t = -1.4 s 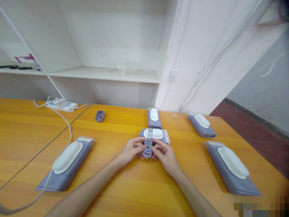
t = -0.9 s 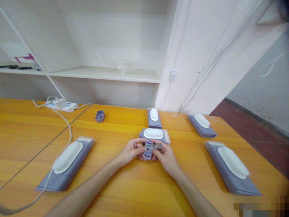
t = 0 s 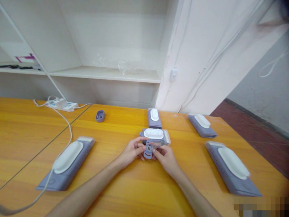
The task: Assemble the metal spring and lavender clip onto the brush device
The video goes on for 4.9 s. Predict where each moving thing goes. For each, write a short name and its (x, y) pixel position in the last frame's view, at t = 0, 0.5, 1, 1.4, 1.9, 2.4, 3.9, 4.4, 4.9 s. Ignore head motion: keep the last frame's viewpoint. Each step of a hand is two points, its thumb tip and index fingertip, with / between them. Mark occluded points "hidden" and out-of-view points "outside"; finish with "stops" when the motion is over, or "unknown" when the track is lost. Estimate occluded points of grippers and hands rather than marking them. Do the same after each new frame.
flat lavender slotted clip: (149, 150) (149, 150) (148, 152) (143, 167) (143, 154) (179, 141) (178, 132) (181, 128) (164, 128)
metal spring: (157, 145) (151, 134) (151, 138) (156, 135) (163, 141) (173, 141) (168, 142) (174, 135) (163, 136)
hollow lavender oval cap: (100, 116) (100, 116) (100, 116) (100, 116) (100, 116) (100, 116) (147, 158) (156, 155) (153, 154)
left hand: (147, 148)/(149, 141) (148, 150)/(151, 141) (150, 149)/(151, 148) (148, 162)/(148, 165) (139, 137)/(149, 153) (131, 126)/(130, 126) (141, 160)/(144, 163) (154, 160)/(155, 155) (153, 159)/(154, 150)
right hand: (152, 149)/(149, 144) (150, 151)/(150, 145) (158, 148)/(155, 142) (155, 155)/(145, 151) (159, 155)/(149, 147) (162, 153)/(160, 138) (163, 147)/(162, 140) (165, 144)/(169, 141) (160, 148)/(168, 140)

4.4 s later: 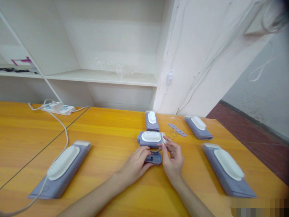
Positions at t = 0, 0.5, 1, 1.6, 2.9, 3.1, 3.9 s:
flat lavender slotted clip: (177, 130) (161, 130) (167, 130) (165, 137) (155, 141) (155, 143) (160, 141)
metal spring: (171, 138) (161, 139) (164, 139) (160, 143) (153, 147) (153, 149) (156, 147)
left hand: (151, 164)/(153, 158) (151, 163)/(152, 153) (150, 163)/(151, 152) (149, 161)/(151, 151) (150, 161)/(151, 151) (150, 161)/(152, 150) (151, 164)/(149, 148)
right hand: (163, 147)/(166, 144) (158, 151)/(165, 143) (159, 148)/(165, 137) (156, 151)/(159, 144) (153, 153)/(152, 146) (154, 152)/(151, 148) (154, 155)/(153, 147)

